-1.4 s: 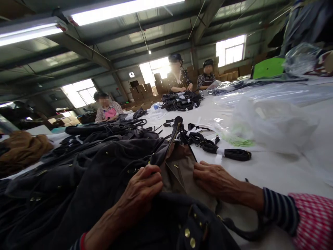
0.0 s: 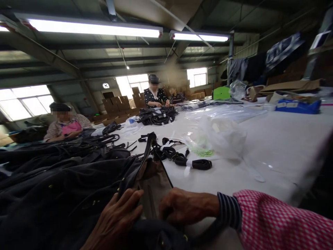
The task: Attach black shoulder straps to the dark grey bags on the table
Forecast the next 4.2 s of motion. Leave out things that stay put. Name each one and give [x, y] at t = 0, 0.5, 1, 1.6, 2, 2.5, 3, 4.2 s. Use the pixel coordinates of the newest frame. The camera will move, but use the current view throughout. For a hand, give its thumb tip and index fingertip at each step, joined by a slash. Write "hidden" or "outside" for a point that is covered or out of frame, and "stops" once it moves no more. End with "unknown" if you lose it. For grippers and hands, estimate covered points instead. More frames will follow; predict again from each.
dark grey bag with tan lining: [153, 229] [152, 216] [153, 216] [152, 217] [153, 219] [154, 221] [154, 238] [153, 246]
small light green tag: hidden hidden hidden hidden [207, 152] [210, 153] [174, 184] [160, 200]
left hand: [131, 215]/[142, 216] [134, 218]/[144, 219] [132, 219]/[144, 220] [137, 218]/[144, 219] unknown
right hand: [170, 225]/[167, 229] [211, 153]/[208, 153] [208, 150]/[208, 152] [207, 151]/[208, 155] [208, 150]/[211, 152] [209, 151]/[212, 152] [174, 181]/[177, 181] [164, 197]/[159, 193]

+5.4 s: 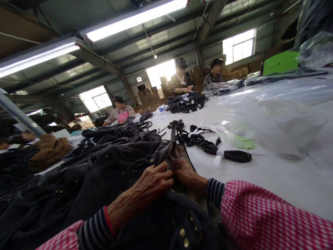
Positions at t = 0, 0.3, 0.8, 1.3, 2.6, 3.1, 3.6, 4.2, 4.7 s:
dark grey bag with tan lining: [177, 212] [177, 213] [176, 215] [174, 231] [185, 207] [182, 198] [180, 191] [181, 191] [180, 198]
bundled black shoulder strap with white wrap: [223, 153] [223, 153] [223, 153] [223, 153] [223, 153] [223, 153] [219, 149] [228, 180] [228, 180]
left hand: [170, 187]/[167, 188] [169, 186]/[167, 191] [168, 191]/[163, 202] [171, 206]/[171, 210] [184, 171]/[184, 171] [176, 174]/[178, 176] [176, 170]/[178, 173] stops
right hand: [174, 175]/[170, 173] [180, 177]/[173, 174] [178, 179]/[173, 171] [203, 247]/outside [184, 171]/[183, 173] [183, 173]/[181, 175] [227, 155]/[218, 147] [238, 146]/[241, 150] [245, 159]/[254, 165]

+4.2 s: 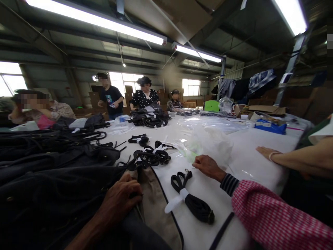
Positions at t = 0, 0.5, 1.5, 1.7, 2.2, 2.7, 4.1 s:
dark grey bag with tan lining: [140, 226] [138, 237] [141, 241] [140, 241] [141, 240] [139, 242] outside
bundled black shoulder strap with white wrap: [188, 197] [188, 197] [188, 197] [188, 197] [188, 197] [188, 200] [173, 224]
right hand: [195, 164]/[197, 166] [200, 174]/[206, 179] [206, 175]/[207, 176] [205, 171]/[205, 172] [200, 170]/[200, 173] [187, 175]/[188, 176] [153, 203]/[155, 205]

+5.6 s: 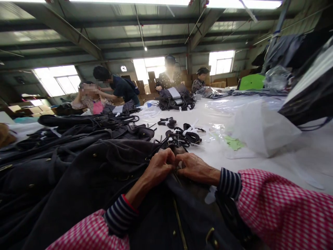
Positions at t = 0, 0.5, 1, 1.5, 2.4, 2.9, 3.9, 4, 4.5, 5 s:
left hand: [171, 168]/[174, 164] [173, 164]/[169, 161] [177, 171]/[180, 168] [178, 169]/[180, 169] [178, 166]/[179, 167] [179, 166]/[179, 168] [181, 162]/[181, 166] [180, 162]/[181, 164] stops
right hand: [179, 172]/[176, 169] [178, 170]/[179, 171] [185, 168]/[183, 170] [186, 169]/[183, 169] [191, 163]/[188, 160] [207, 142]/[205, 142] [189, 180]/[191, 185] [186, 163]/[188, 167] [181, 159]/[185, 160] [182, 157]/[186, 162]

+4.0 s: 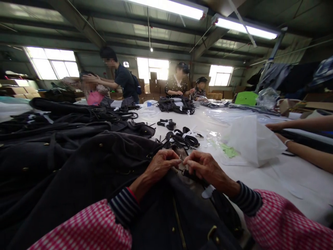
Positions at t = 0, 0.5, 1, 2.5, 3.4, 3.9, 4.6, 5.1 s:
dark grey bag with tan lining: [176, 207] [175, 204] [176, 201] [177, 201] hidden hidden [180, 206] [192, 202]
bundled black shoulder strap with white wrap: [216, 197] [216, 197] [216, 197] [216, 197] [216, 197] [216, 197] [214, 191] [195, 184]
right hand: [187, 163]/[188, 167] [182, 158]/[185, 161] [184, 157]/[186, 162] [184, 160]/[184, 164] unknown

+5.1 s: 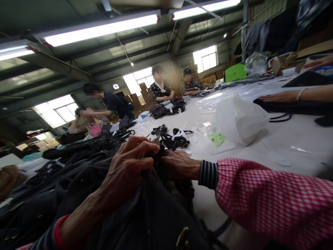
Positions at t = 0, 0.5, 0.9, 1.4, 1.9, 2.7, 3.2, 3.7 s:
dark grey bag with tan lining: [156, 212] [166, 205] [170, 191] [172, 183] [171, 183] [171, 190] [172, 189] [171, 200]
left hand: [149, 164]/[149, 177] [160, 170]/[166, 158] [165, 155]/[162, 163] [163, 137]/[163, 139] [156, 132]/[158, 137] [155, 136]/[155, 141] [155, 136]/[154, 139] outside
right hand: [166, 173]/[166, 167] [163, 183]/[164, 182] [178, 156]/[181, 160] [172, 144]/[171, 143] [161, 138]/[160, 136] [181, 150]/[179, 153] [207, 182]/[204, 185] [207, 176]/[203, 179]

